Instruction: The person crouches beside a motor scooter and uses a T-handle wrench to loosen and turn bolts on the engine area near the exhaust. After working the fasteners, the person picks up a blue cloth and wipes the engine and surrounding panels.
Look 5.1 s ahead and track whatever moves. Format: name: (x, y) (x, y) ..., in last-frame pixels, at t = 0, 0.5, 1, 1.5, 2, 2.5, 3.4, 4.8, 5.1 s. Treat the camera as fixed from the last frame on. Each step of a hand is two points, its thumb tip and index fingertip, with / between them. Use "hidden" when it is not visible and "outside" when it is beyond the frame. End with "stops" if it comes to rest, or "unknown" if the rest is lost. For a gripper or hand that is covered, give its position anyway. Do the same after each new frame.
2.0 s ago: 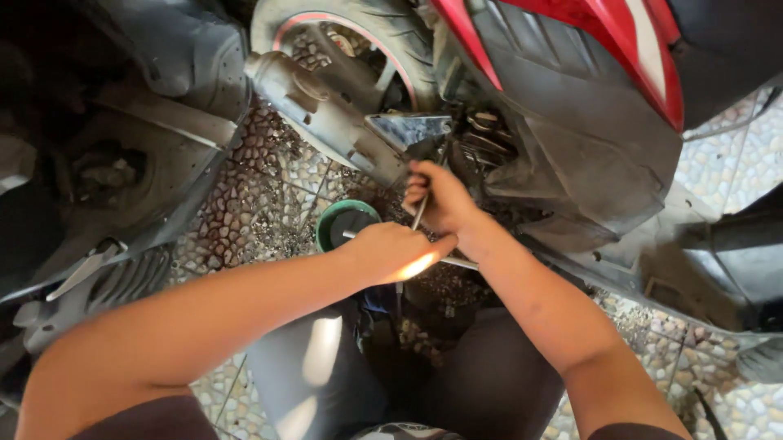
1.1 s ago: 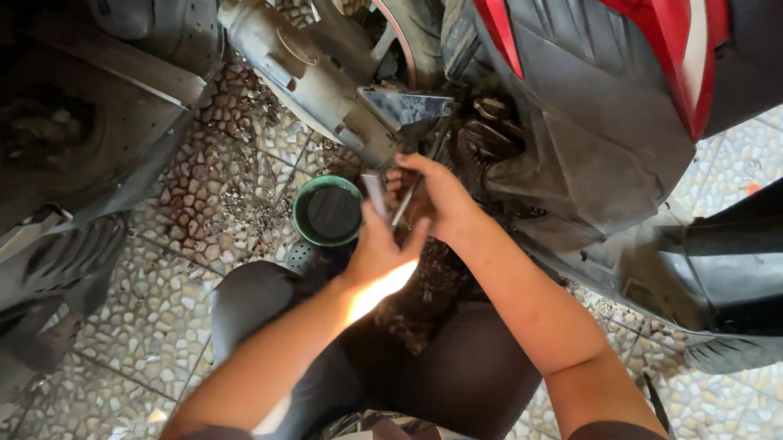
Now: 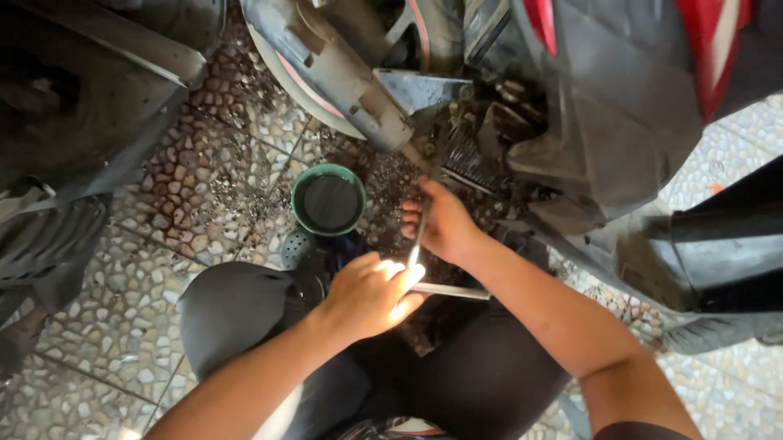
metal T-handle wrench: (418, 242) (396, 254) (381, 249) (401, 263) (397, 259) (401, 264) (403, 275) (363, 287) (372, 280)
left hand: (423, 298)/(415, 280) (395, 287)/(380, 292) (373, 269)/(367, 283) (361, 279)/(384, 294) (389, 279)/(376, 285) (391, 300)/(395, 297) (391, 337)/(404, 311) (396, 342)/(407, 323) (397, 338)/(406, 321)
right hand: (421, 179)/(419, 192) (410, 213)/(403, 215) (413, 204)/(407, 212) (438, 186)/(424, 187) (437, 189)/(422, 189) (435, 191)/(428, 200) (411, 218)/(402, 220) (438, 184)/(435, 176) (420, 175)/(412, 162)

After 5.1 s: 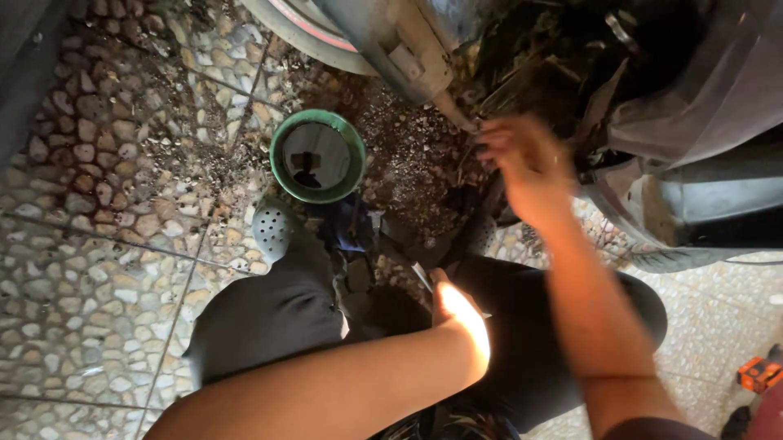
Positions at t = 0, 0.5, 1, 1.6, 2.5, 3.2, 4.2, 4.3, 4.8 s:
metal T-handle wrench: (414, 269) (415, 258) (429, 259) (405, 267) (487, 261) (512, 220) (504, 186) (510, 175) (471, 194)
left hand: (463, 341)/(461, 314) (445, 324)/(442, 299) (408, 323)/(404, 301) (452, 323)/(440, 297) (448, 262)/(438, 249) (471, 229)/(449, 220) (458, 189)/(461, 170) (462, 177)/(468, 156) (464, 180)/(462, 169)
right hand: (499, 148)/(489, 129) (562, 53)/(570, 41) (576, 80)/(575, 42) (485, 156)/(477, 119) (517, 210)/(525, 179) (548, 267)/(539, 228) (628, 231)/(621, 190) (625, 230)/(619, 190) (622, 235)/(615, 196)

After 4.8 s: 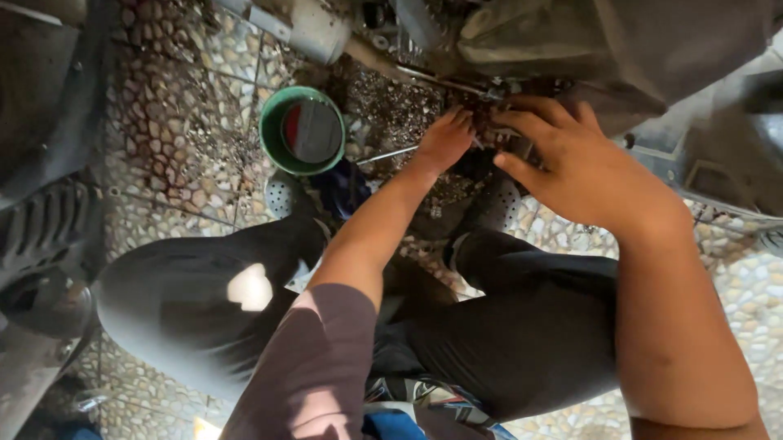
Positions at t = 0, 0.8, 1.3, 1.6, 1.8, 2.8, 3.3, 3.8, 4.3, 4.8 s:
blue cloth: (340, 189) (340, 189) (340, 189) (340, 189) (340, 189) (340, 189) (326, 219) (282, 232) (298, 182) (324, 158)
small black part: (480, 165) (480, 165) (475, 156) (461, 180) (437, 181) (455, 134) stops
left hand: (465, 138)/(465, 126) (456, 190)/(465, 183) (475, 184)/(481, 175) (465, 185)/(467, 163) (444, 195)/(448, 175) (304, 131)/(301, 101) (303, 116)/(299, 87) (347, 146)/(344, 118) (357, 142)/(373, 126) (351, 165)/(357, 139)
right hand: (502, 166)/(498, 120) (484, 162)/(486, 115) (482, 162)/(489, 113) (488, 155)/(498, 108) (480, 145)/(489, 117) (395, 204)/(400, 193) (364, 229)/(368, 209) (408, 207)/(397, 193) (414, 175)/(424, 123) (471, 165)/(452, 117)

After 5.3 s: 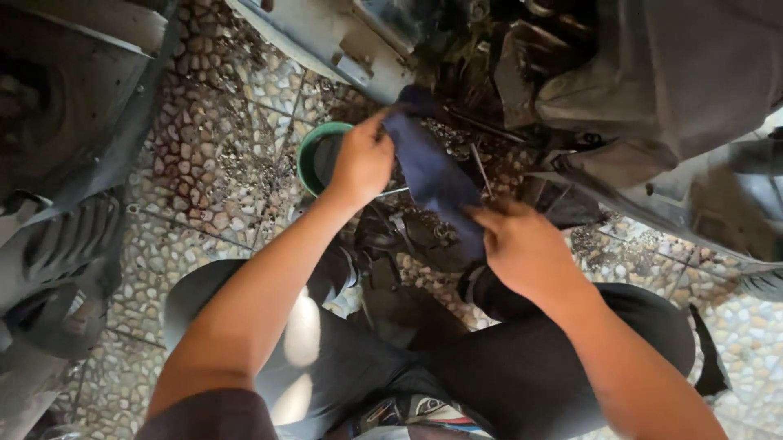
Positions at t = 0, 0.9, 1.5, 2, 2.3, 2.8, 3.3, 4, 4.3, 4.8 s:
blue cloth: (431, 169) (497, 15) (457, 46) (432, 58) (420, 56) (421, 61) (437, 62) (429, 57) (428, 72) (456, 33)
left hand: (388, 136)/(398, 108) (463, 23)/outside (458, 32)/outside (421, 24)/outside (403, 29)/outside (398, 16)/outside (446, 36)/outside (454, 38)/outside (426, 53)/outside (442, 48)/outside
right hand: (489, 233)/(468, 208) (471, 254)/(469, 203) (469, 253)/(465, 200) (467, 245)/(464, 197) (464, 244)/(462, 196) (443, 234)/(444, 191) (436, 237)/(435, 192) (441, 233)/(439, 185) (446, 227)/(446, 181) (446, 234)/(443, 185)

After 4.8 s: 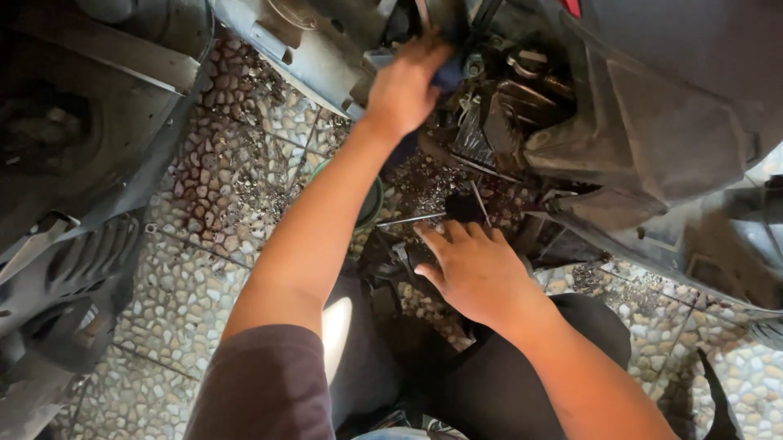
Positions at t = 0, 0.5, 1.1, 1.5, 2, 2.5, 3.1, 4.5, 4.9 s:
blue cloth: (434, 86) (399, 111) (406, 107) (425, 97) (416, 98) (423, 126) (407, 109) (471, 93) (455, 90)
left hand: (430, 91)/(447, 46) (378, 72)/(398, 27) (389, 89)/(374, 50) (419, 146)/(412, 136) (415, 121)/(403, 111) (419, 96)/(414, 45) (373, 73)/(369, 38) (476, 114)/(480, 79) (458, 124)/(467, 91)
right hand: (423, 270)/(422, 223) (423, 268)/(426, 223) (425, 268)/(426, 223) (426, 275)/(423, 229) (424, 273)/(426, 233) (425, 274)/(427, 234) (436, 270)/(435, 225) (514, 144)/(519, 143) (517, 143)/(519, 141)

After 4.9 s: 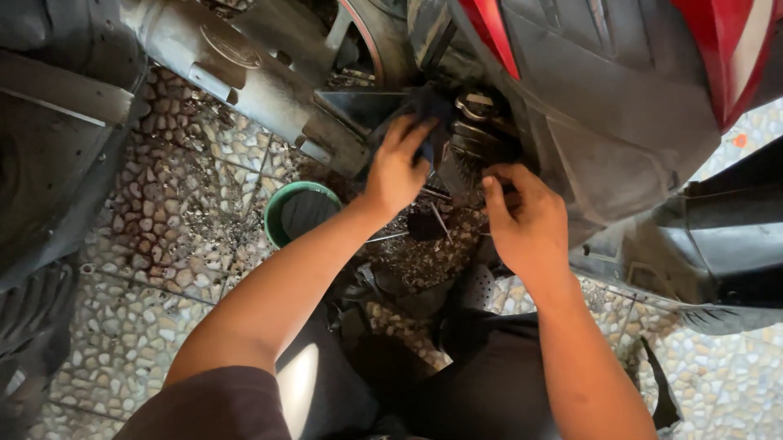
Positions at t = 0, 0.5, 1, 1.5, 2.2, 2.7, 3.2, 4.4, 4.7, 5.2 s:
blue cloth: (422, 122) (436, 129) (425, 127) (424, 124) (432, 132) (432, 122) (436, 146) (438, 137) (409, 169) (435, 252)
left hand: (427, 155)/(434, 123) (420, 138)/(434, 109) (408, 147)/(428, 112) (432, 148)/(434, 117) (439, 147)/(432, 111) (424, 139)/(426, 110) (423, 144)/(433, 113) (421, 147)/(429, 105) (384, 177)/(402, 150) (440, 306)/(431, 322)
right hand: (488, 180)/(489, 176) (491, 172)/(493, 172) (487, 177)/(487, 176) (487, 175)/(490, 171) (489, 176)/(491, 179) (486, 178)/(489, 166) (427, 226)/(442, 185) (428, 250)/(434, 238) (465, 228)/(472, 184) (503, 287)/(434, 223)

